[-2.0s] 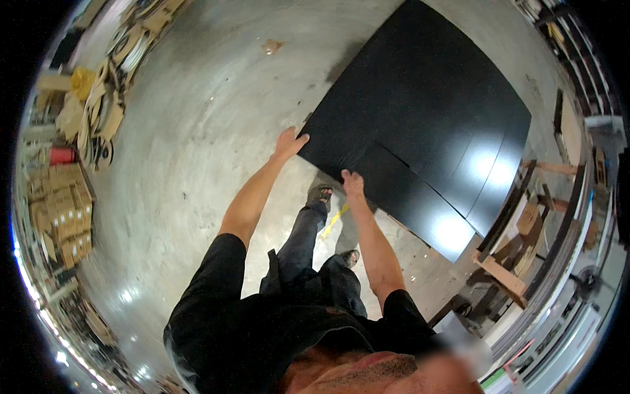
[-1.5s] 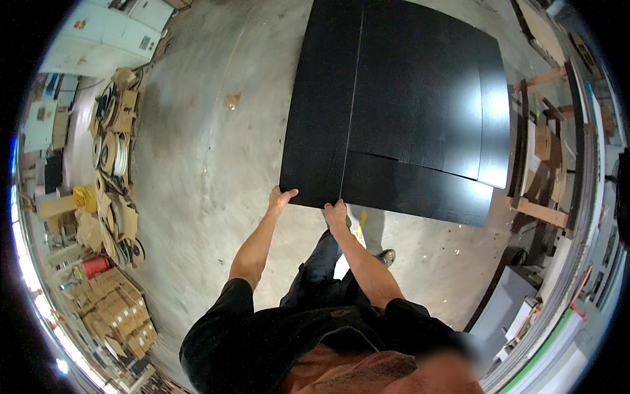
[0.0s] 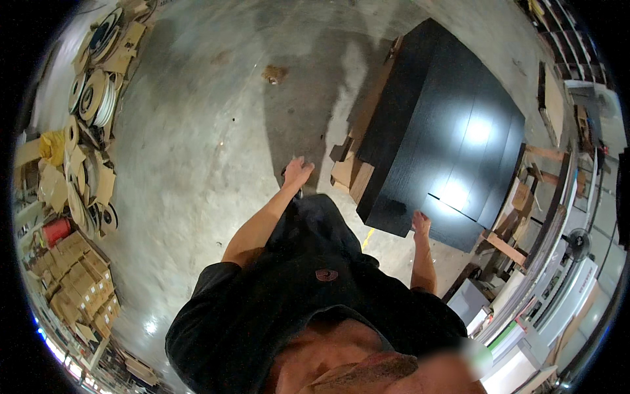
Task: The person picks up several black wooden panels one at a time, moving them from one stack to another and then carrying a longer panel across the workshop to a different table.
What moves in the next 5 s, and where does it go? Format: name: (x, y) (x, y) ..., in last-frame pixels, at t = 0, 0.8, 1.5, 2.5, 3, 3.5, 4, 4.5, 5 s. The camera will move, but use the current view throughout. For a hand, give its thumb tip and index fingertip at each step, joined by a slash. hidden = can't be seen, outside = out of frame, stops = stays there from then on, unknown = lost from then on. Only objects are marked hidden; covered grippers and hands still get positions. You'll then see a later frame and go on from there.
left hand: (312, 166)/(304, 167) (435, 69)/(415, 62) (437, 74)/(416, 61) outside outside outside (522, 49)/(520, 49) (540, 71)/(538, 71) (567, 132)/(562, 131)
right hand: (417, 208)/(414, 214) (466, 88)/(458, 96) (463, 84)/(455, 96) (421, 15)/(420, 21) (430, 19)/(426, 20) (492, 45)/(489, 49) (493, 42)/(490, 40) (522, 91)/(521, 89) (550, 122)/(547, 124)

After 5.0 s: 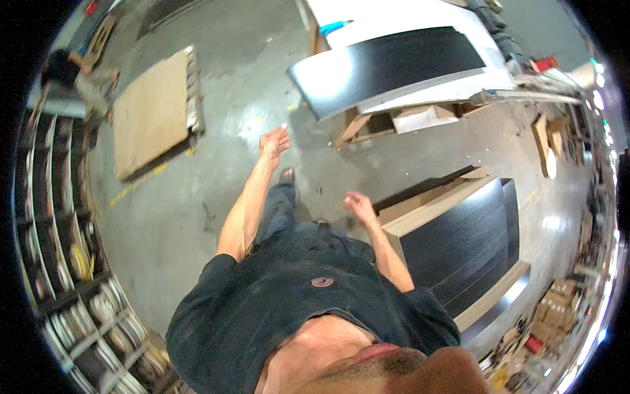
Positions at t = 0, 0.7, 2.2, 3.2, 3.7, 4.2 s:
thin bundle of long black panels: (389, 67) (380, 35) (379, 54) (372, 46) stops
left hand: (286, 127)/(283, 130) (299, 41)/(291, 36) (324, 75)/(275, 47) (275, 57)/(282, 49) (306, 48)/(280, 49) (299, 50)/(284, 48)
right hand: (348, 200)/(348, 194) (380, 163)/(383, 160) (373, 58)/(352, 32) (367, 56)/(353, 36) (365, 50)/(351, 31) (367, 50)/(355, 32)

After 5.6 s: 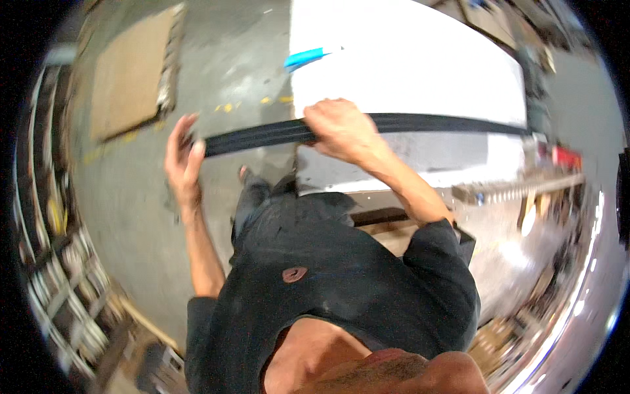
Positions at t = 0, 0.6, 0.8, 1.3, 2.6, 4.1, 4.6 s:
thin bundle of long black panels: (379, 123) (396, 112) (405, 119) (405, 116) (387, 115) (394, 115) (393, 115)
left hand: (204, 140)/(190, 114) (230, 143)/(221, 109) (238, 140)/(230, 115) (239, 136)/(229, 112) (240, 139)/(233, 117) stops

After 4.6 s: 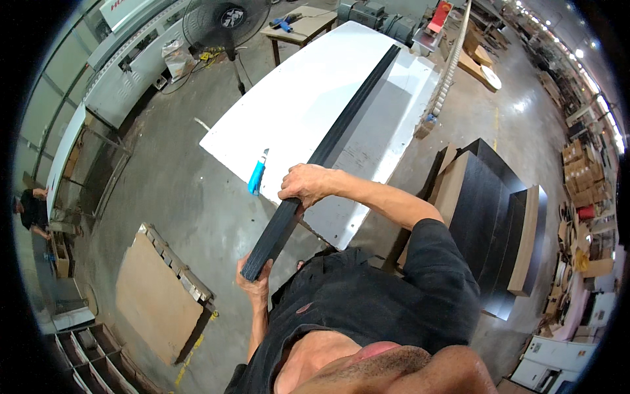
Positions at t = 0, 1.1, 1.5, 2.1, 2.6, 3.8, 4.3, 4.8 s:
thin bundle of long black panels: (325, 153) (300, 192) (299, 193) (300, 193) (309, 176) (306, 188) (298, 195) (302, 195)
left hand: (270, 262)/(254, 255) (279, 259)/(263, 249) (281, 256)/(263, 248) (279, 256)/(255, 246) (277, 258)/(260, 249) stops
right hand: (301, 215)/(292, 198) (307, 207)/(293, 195) (308, 204)/(291, 191) (305, 208)/(293, 194) (306, 209)/(293, 195) (307, 206)/(294, 194) stops

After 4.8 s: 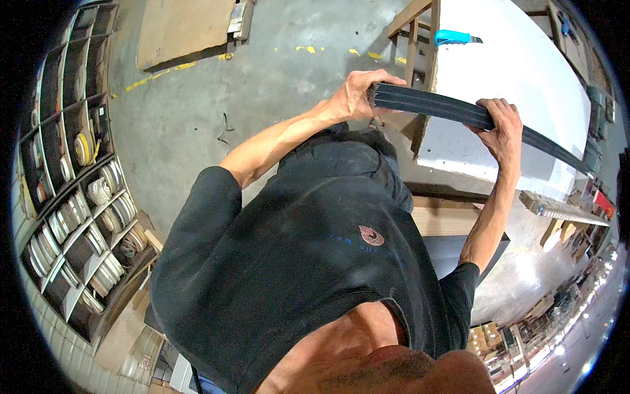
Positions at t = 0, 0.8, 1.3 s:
left hand: (398, 110)/(405, 84) (398, 112)/(390, 91) (392, 109)/(386, 103)
right hand: (471, 124)/(481, 106) (454, 112)/(452, 78) (448, 129)/(471, 122)

